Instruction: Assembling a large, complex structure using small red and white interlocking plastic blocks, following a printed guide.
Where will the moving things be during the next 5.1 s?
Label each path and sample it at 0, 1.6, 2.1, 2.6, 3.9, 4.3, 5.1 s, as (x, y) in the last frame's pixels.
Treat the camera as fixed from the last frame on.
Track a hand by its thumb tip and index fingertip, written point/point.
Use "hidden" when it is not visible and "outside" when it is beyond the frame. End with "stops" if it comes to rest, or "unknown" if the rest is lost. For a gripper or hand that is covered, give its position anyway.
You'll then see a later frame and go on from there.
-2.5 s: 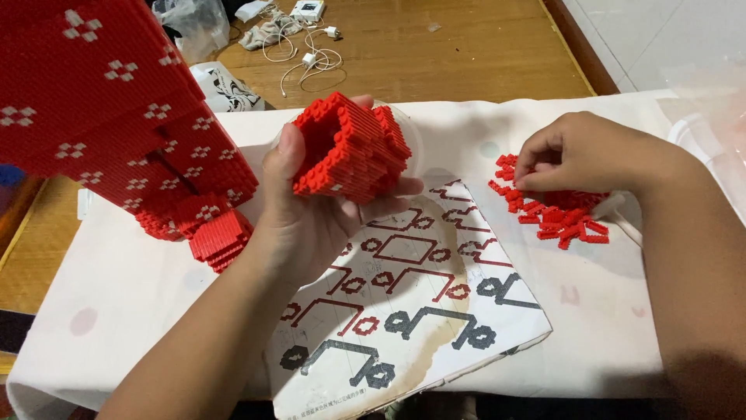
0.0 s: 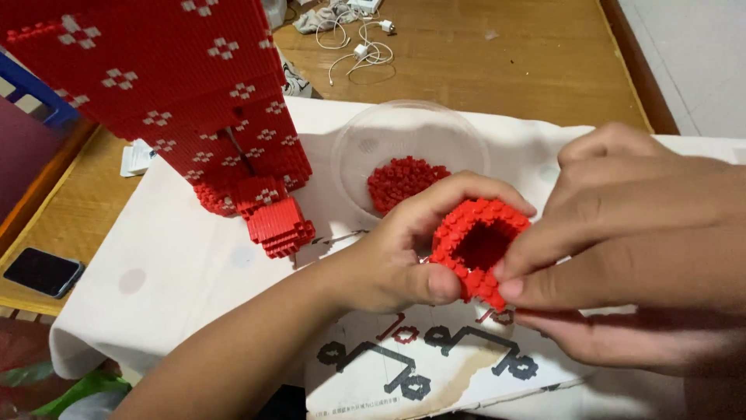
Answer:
hollow red and white block assembly: (484, 249) (490, 200) (484, 199) (472, 217) (483, 219) stops
small red brick: hidden hidden (529, 219) (505, 257) hidden hidden hidden
left hand: (452, 286)/(518, 205) (484, 245)/(507, 147) (487, 239)/(510, 138) (457, 277)/(491, 150) (471, 276)/(494, 156) (477, 270)/(494, 161) (455, 208)/(508, 176)

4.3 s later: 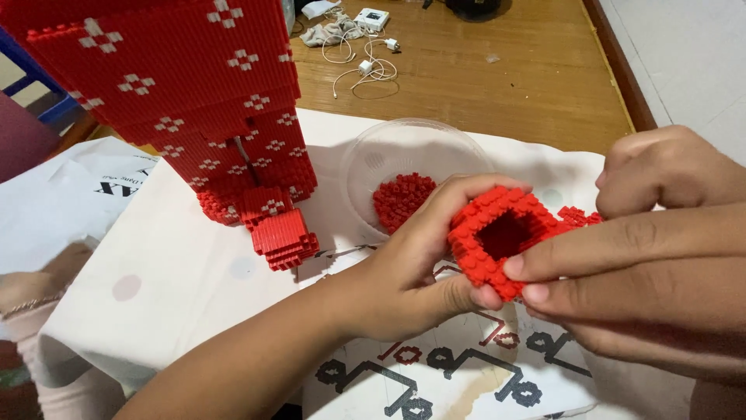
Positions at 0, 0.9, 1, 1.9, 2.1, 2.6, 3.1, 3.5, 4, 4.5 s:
hollow red and white block assembly: (504, 241) (499, 237) (501, 237) (503, 229) (475, 230) (493, 240) (485, 248) (489, 221) (468, 232) (499, 227)
left hand: (495, 294)/(509, 184) (473, 229)/(521, 199) (469, 223)/(520, 199) (478, 247)/(502, 178) (473, 256)/(491, 158) (500, 261)/(506, 174) (467, 268)/(482, 129) (514, 302)/(473, 139) (504, 289)/(464, 172) (516, 312)/(492, 238)
right hand: (537, 302)/(518, 285) (511, 260)/(506, 208) (495, 259)/(502, 200) (532, 237)/(550, 178) (511, 247)/(511, 198) (530, 269)/(493, 167) (520, 251)/(470, 199) (542, 245)/(539, 159) (523, 240)/(513, 191) (478, 304)/(538, 149)

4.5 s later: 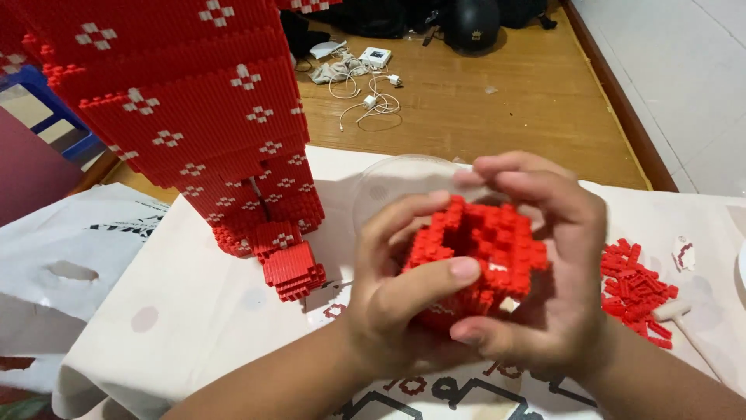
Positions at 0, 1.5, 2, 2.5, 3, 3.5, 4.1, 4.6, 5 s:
hollow red and white block assembly: (476, 259) hidden hidden (467, 252) (431, 200) (485, 256) (476, 270) (475, 277) (470, 282)

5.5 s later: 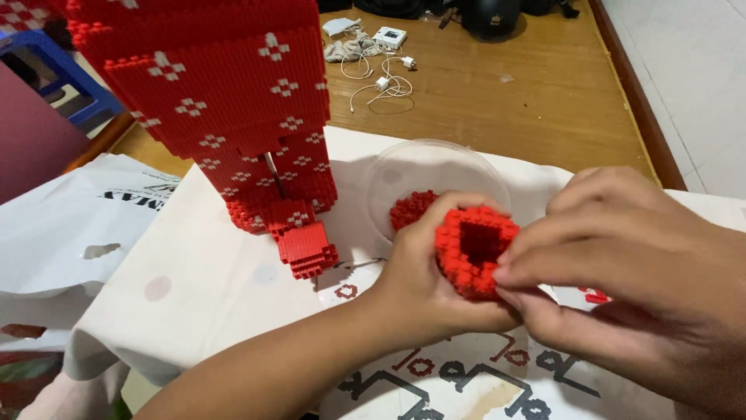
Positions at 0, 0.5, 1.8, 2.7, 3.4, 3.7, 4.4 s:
hollow red and white block assembly: (476, 251) (496, 252) (491, 263) (494, 259) (530, 328) (535, 337) (526, 346)
left hand: (521, 316)/(495, 215) (521, 322)/(514, 202) (509, 348)/(486, 202) (514, 342)/(493, 203) (519, 358)/(558, 311) (511, 321)/(552, 291) (518, 368)/(556, 304)
right hand: (505, 297)/(502, 276) (509, 319)/(513, 296) (519, 326)/(510, 303) (523, 312)/(509, 299) (552, 305)/(534, 282) (556, 308)/(539, 276) (557, 333)/(546, 317)

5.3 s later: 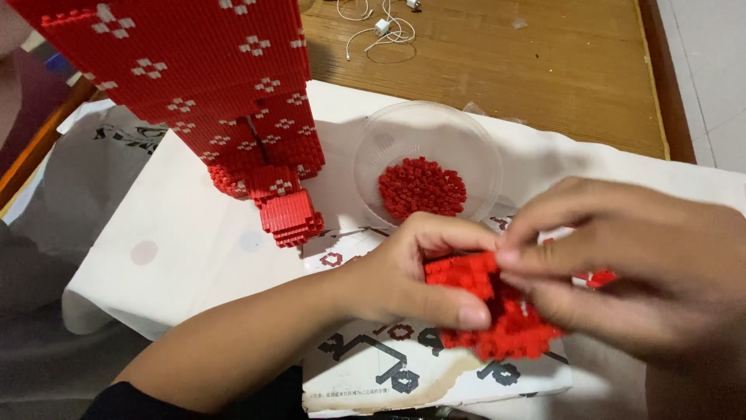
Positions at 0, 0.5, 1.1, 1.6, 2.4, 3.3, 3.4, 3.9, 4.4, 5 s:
hollow red and white block assembly: (492, 306) (446, 194) (461, 219) (469, 201) (475, 285) (484, 271) (482, 253) (439, 182) (446, 166) (476, 237)
left hand: (481, 320)/(515, 272) (389, 134)/(472, 153) (428, 190)/(495, 204) (487, 276)/(476, 133) (519, 357)/(505, 226) (521, 347)/(515, 215) (514, 322)/(508, 195) (426, 152)/(466, 147) (462, 200)/(453, 124) (510, 287)/(499, 181)
right hand: (528, 284)/(503, 268) (468, 299)/(478, 139) (460, 308)/(476, 161) (498, 359)/(533, 253) (515, 274)/(509, 243) (521, 259)/(519, 234) (516, 230)/(511, 203) (436, 271)/(472, 130) (438, 249)/(504, 145) (511, 219)/(511, 179)

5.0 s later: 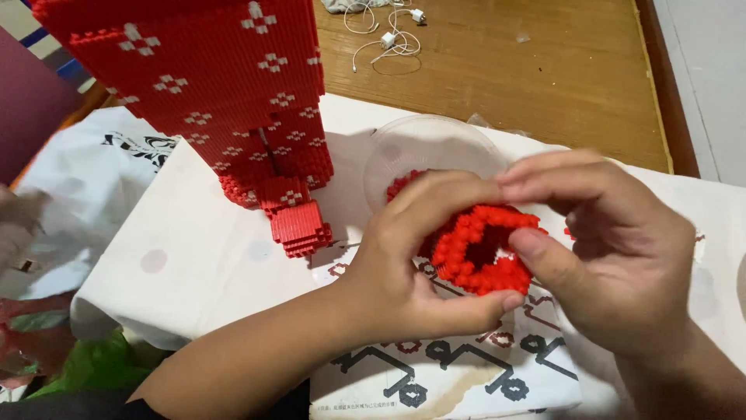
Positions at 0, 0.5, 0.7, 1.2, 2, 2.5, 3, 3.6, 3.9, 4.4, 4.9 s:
hollow red and white block assembly: (485, 249) (466, 254) (461, 255) (461, 256) (477, 255) (480, 279) (484, 283) (520, 221) (493, 195) (477, 224) (536, 248)
left hand: (518, 298)/(507, 195) (479, 259)/(491, 204) (466, 252)/(483, 205) (467, 249)/(479, 207) (488, 334)/(494, 262) (497, 375)/(496, 299) (480, 381)/(498, 307) (487, 288)/(466, 162) (490, 237)/(464, 137) (466, 215)/(463, 172) (519, 308)/(524, 201)
right hand: (519, 231)/(518, 192) (491, 236)/(501, 212) (474, 240)/(497, 224) (479, 241)/(492, 231) (505, 332)/(506, 244) (513, 359)/(521, 291) (520, 365)/(528, 297) (654, 205)/(534, 168) (559, 140)/(512, 166) (537, 190)/(484, 183) (560, 184)/(519, 208)

